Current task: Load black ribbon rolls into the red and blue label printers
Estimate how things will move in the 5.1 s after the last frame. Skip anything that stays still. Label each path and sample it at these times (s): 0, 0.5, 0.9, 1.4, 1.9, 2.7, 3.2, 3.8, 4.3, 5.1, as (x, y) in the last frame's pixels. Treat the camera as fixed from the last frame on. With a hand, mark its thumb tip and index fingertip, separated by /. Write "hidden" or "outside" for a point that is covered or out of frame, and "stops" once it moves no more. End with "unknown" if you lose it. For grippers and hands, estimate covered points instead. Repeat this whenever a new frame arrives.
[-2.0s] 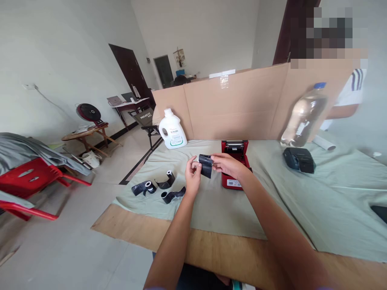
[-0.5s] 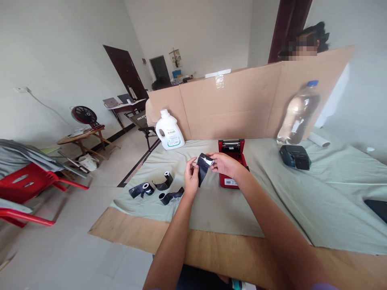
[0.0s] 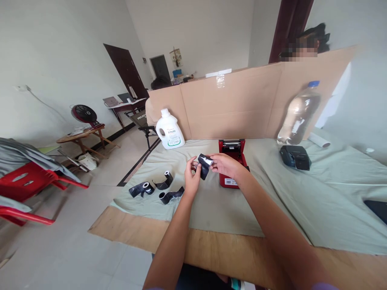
black ribbon roll: (205, 161) (204, 162) (200, 165) (202, 161) (204, 161) (211, 178) (209, 180) (201, 162) (209, 157) (197, 162)
left hand: (200, 164)/(196, 157) (202, 165)/(198, 155) (199, 167)/(196, 163) (202, 164)/(200, 157) (203, 164)/(203, 159) (209, 171)/(209, 166) (207, 169)/(206, 171) (208, 169)/(193, 152) (206, 169)/(200, 156) (180, 161)/(189, 160)
right hand: (209, 158)/(205, 157) (207, 160)/(204, 159) (206, 163)/(201, 160) (207, 164)/(206, 163) (208, 165)/(201, 158) (208, 166)/(203, 161) (211, 161)/(207, 153) (210, 157)/(208, 155) (210, 156)/(208, 153) (203, 162)/(198, 162)

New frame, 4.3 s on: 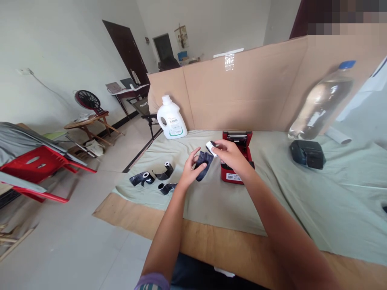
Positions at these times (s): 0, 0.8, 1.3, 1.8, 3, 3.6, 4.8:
black ribbon roll: (211, 150) (198, 155) (201, 159) (197, 158) (202, 156) (199, 157) (172, 148)
left hand: (206, 163)/(201, 148) (179, 153)/(189, 153) (191, 156)/(190, 147) (201, 160)/(198, 151) (204, 161)/(202, 151) (203, 160)/(200, 151) (175, 148)/(170, 147)
right hand: (212, 149)/(210, 145) (204, 155)/(199, 155) (206, 154)/(206, 149) (208, 153)/(206, 148) (207, 160)/(203, 153) (204, 159)/(201, 153) (194, 181)/(191, 181)

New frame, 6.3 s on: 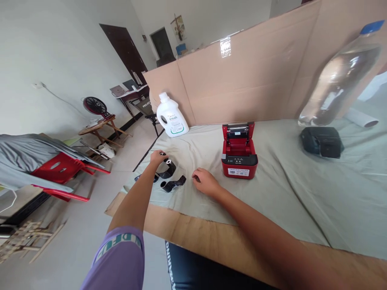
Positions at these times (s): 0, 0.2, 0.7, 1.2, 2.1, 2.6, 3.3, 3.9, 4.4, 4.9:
black ribbon roll: (170, 166) (170, 166) (170, 166) (170, 160) (226, 152) (237, 154) (236, 151) hidden hidden hidden
left hand: (168, 157)/(166, 156) (168, 154)/(162, 151) (167, 165)/(168, 161) (170, 158)/(169, 153) (222, 158)/(222, 147) (227, 165)/(236, 161) (226, 168)/(237, 163) (226, 167)/(234, 163) (227, 165)/(227, 156) (232, 174)/(230, 155)
right hand: (195, 180)/(193, 180) (195, 180)/(193, 181) (196, 179)/(193, 181) (195, 180)/(192, 180) (228, 146)/(225, 144) (241, 146)/(237, 145) (251, 126)/(251, 123) (253, 150)/(252, 145) (253, 152)/(251, 145) (249, 161)/(248, 148)

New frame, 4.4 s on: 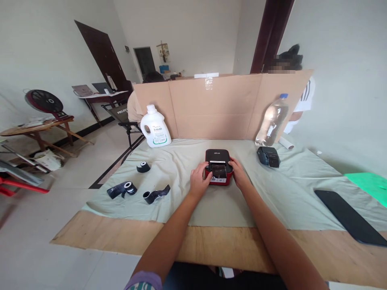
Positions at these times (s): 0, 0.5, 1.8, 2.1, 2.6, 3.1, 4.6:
red label printer: (218, 168) (217, 168) (162, 150) stops
dark blue label printer: (268, 157) (268, 157) (268, 157) (268, 157) (263, 156) (215, 161) (217, 165)
left hand: (210, 173)/(209, 165) (213, 180)/(212, 164) (155, 157)/(160, 148) (221, 195)/(228, 193) (228, 209)/(233, 195) (227, 213)/(231, 200) (231, 213)/(231, 211)
right hand: (228, 162)/(227, 157) (227, 168)/(225, 159) (171, 139)/(174, 135) (211, 148)/(213, 143) (254, 158)/(268, 152) (209, 166)/(224, 155) (227, 163)/(229, 170)

